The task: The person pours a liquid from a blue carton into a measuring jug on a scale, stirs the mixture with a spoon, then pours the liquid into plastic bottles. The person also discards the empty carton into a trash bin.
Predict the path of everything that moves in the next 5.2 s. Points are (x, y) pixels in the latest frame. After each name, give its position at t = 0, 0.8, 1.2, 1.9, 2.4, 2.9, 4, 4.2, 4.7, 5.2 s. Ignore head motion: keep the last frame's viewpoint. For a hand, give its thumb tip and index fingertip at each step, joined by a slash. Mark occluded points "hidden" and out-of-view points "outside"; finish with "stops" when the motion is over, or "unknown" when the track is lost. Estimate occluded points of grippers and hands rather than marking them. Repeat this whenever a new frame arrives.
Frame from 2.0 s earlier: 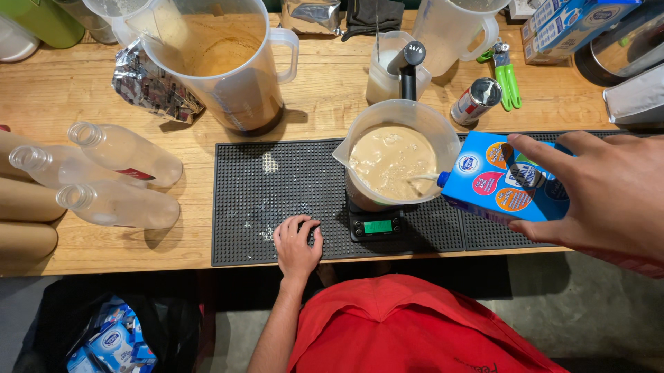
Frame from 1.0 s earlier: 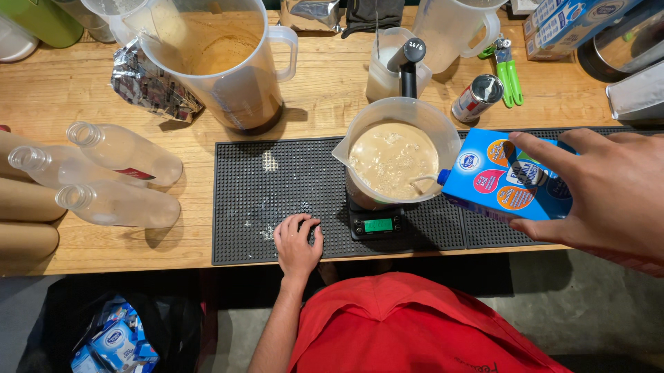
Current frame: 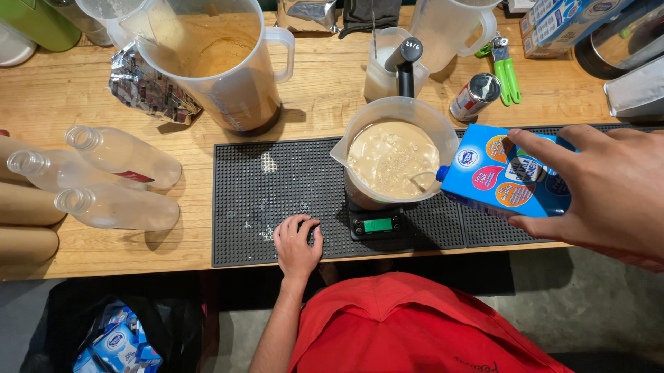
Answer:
blue milk carton: (506, 175) (507, 173) (506, 172) (508, 172) (508, 172) (508, 170) (511, 166) (511, 164) (513, 157) (511, 129)
right hand: (512, 229)/(516, 134) (511, 224)/(516, 136) (510, 223)/(515, 136) (513, 224)/(516, 135) (513, 227)/(516, 141) (513, 226)/(516, 135) (522, 226)/(519, 136) (522, 227)/(515, 133) (521, 211)/(502, 130) (513, 173)/(464, 118)

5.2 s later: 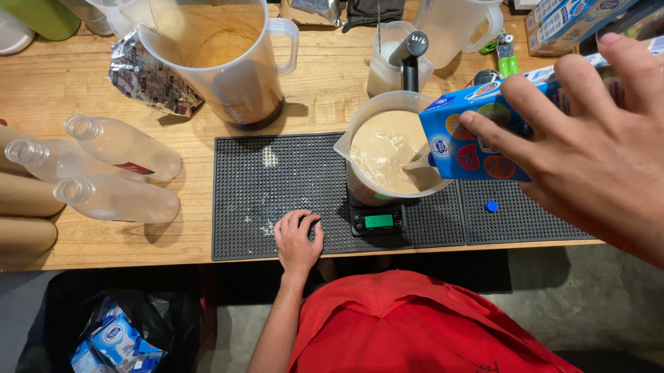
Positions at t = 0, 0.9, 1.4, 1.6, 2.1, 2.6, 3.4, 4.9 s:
blue milk carton: (519, 124) (519, 69) (517, 77) (524, 76) (528, 75) (539, 70) (523, 165) (576, 171)
left hand: (318, 230)/(319, 225) (318, 230)/(320, 225) (317, 230)/(319, 225) (317, 229)/(319, 224) (318, 230)/(319, 225) (319, 229)/(319, 224) (321, 231)/(322, 226) (605, 198)/(607, 179)
right hand: (519, 170)/(472, 112) (462, 146)/(430, 105) (487, 136)/(433, 111) (480, 144)/(440, 115) (475, 134)/(436, 114) (454, 136)/(461, 100) (512, 204)/(568, 146) (521, 209)/(558, 185)

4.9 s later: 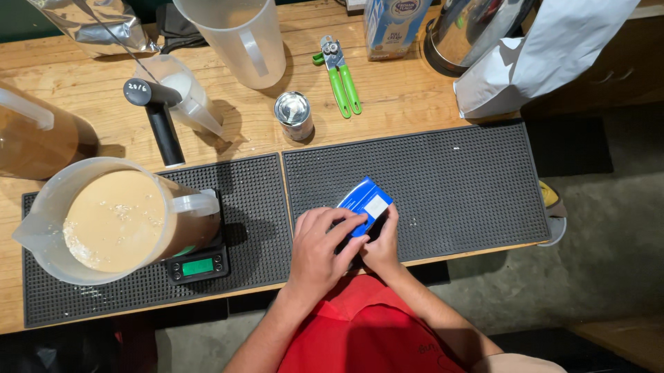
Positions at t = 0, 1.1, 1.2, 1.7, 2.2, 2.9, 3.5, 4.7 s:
blue milk carton: (365, 205) (272, 279) (250, 301) outside outside outside outside hidden
left hand: (365, 243)/(366, 222) (294, 318)/(289, 310) (269, 353)/(252, 333) outside outside outside outside (335, 349)/(354, 283)
right hand: (353, 237)/(387, 208) (305, 294)/(314, 244) (294, 317)/(298, 256) outside outside outside outside (395, 355)/(401, 327)

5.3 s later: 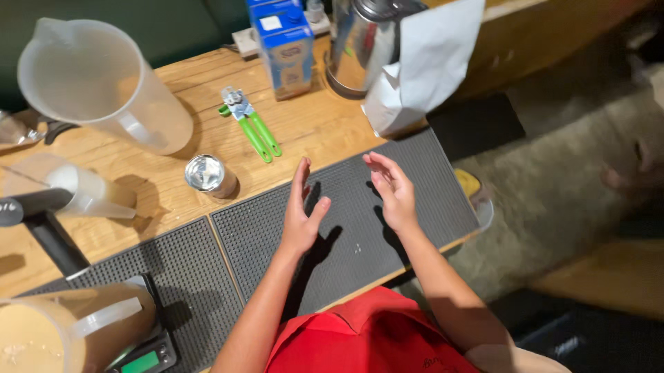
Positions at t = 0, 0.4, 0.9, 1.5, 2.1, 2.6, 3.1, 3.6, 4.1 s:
blue milk carton: (287, 54) (284, 57) (300, 92) (325, 234) (317, 253) (325, 254) (371, 227) (349, 212) (342, 248)
blue screw cap: (294, 15) (300, 0) (315, 40) (346, 226) (316, 282) (312, 291) hidden hidden hidden
left hand: (330, 204)/(305, 167) (297, 69)/(259, 60) (325, 90)/(282, 79) (344, 262)/(295, 234) (313, 270)/(304, 234) (334, 290)/(325, 277) (411, 292)/(363, 280) (344, 263)/(345, 252) (328, 272)/(304, 270)
right hand: (375, 179)/(374, 161) (309, 70)/(322, 38) (318, 110)/(323, 63) (360, 291)/(358, 237) (338, 257)/(334, 219) (346, 283)/(313, 238) (360, 252)/(346, 236) (354, 259)/(357, 213) (338, 273)/(338, 227)

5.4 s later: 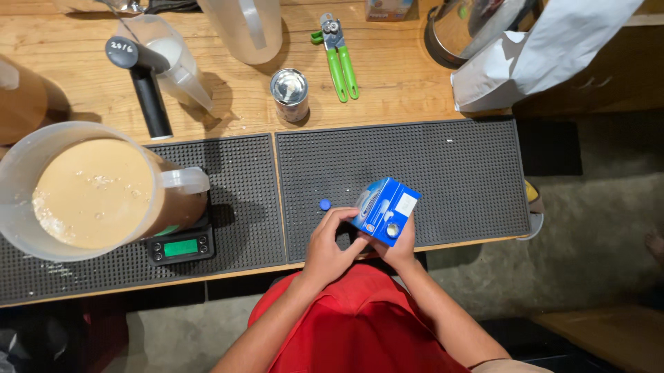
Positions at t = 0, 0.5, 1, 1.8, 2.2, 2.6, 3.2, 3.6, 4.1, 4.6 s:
blue milk carton: (384, 211) (331, 220) (251, 245) (187, 242) (194, 237) (202, 234) stops
left hand: (368, 245)/(360, 220) (234, 285)/(230, 276) (86, 274)/(84, 266) (93, 261)/(72, 243) stops
right hand: (380, 229)/(391, 214) (320, 263)/(339, 231) (219, 296)/(261, 257) (180, 311)/(214, 211) (191, 310)/(219, 204) (201, 309)/(230, 202) (205, 305)/(223, 205) (206, 306)/(226, 203) stops

